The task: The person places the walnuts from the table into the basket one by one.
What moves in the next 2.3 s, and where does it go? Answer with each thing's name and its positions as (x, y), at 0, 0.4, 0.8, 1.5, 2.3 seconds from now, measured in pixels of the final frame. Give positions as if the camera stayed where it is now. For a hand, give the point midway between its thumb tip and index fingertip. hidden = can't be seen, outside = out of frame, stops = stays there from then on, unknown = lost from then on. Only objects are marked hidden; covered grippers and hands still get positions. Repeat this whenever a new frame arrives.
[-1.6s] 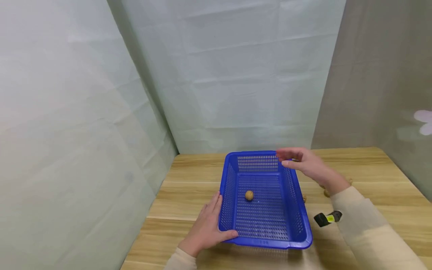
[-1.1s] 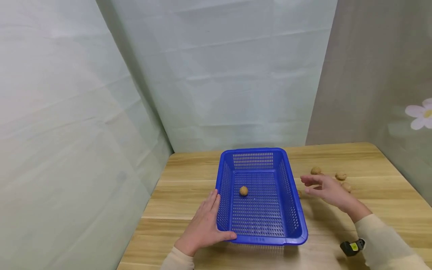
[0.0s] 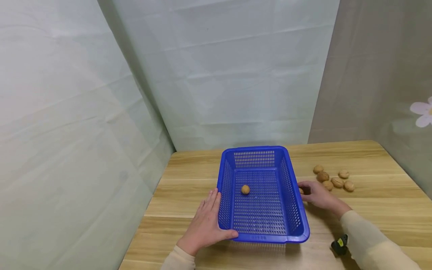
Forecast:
small brown walnut: (301, 191) (301, 191) (305, 191) (299, 168) (250, 154)
right hand: (288, 191) (290, 192) (296, 191) (290, 169) (242, 156)

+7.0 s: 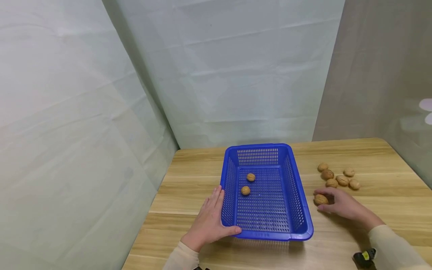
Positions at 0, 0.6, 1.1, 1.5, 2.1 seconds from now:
large brown walnut: (321, 200) (320, 199) (319, 201) (315, 182) (275, 152)
right hand: (309, 199) (311, 200) (310, 199) (305, 182) (268, 155)

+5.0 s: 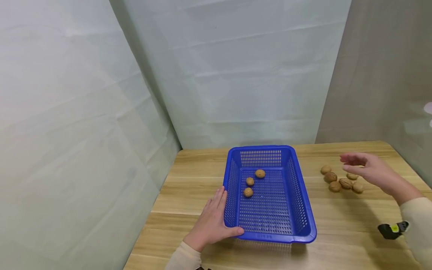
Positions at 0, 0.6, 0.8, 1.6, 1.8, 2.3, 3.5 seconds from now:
pale round walnut: (358, 187) (358, 187) (358, 187) (356, 191) (358, 192) (357, 189) (284, 160)

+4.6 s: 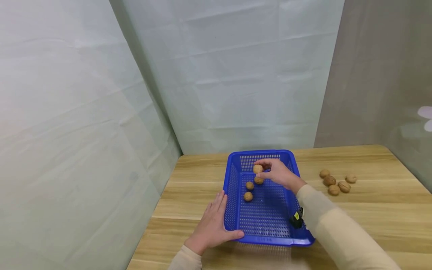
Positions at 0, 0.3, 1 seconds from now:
pale round walnut: hidden (258, 170) (264, 202)

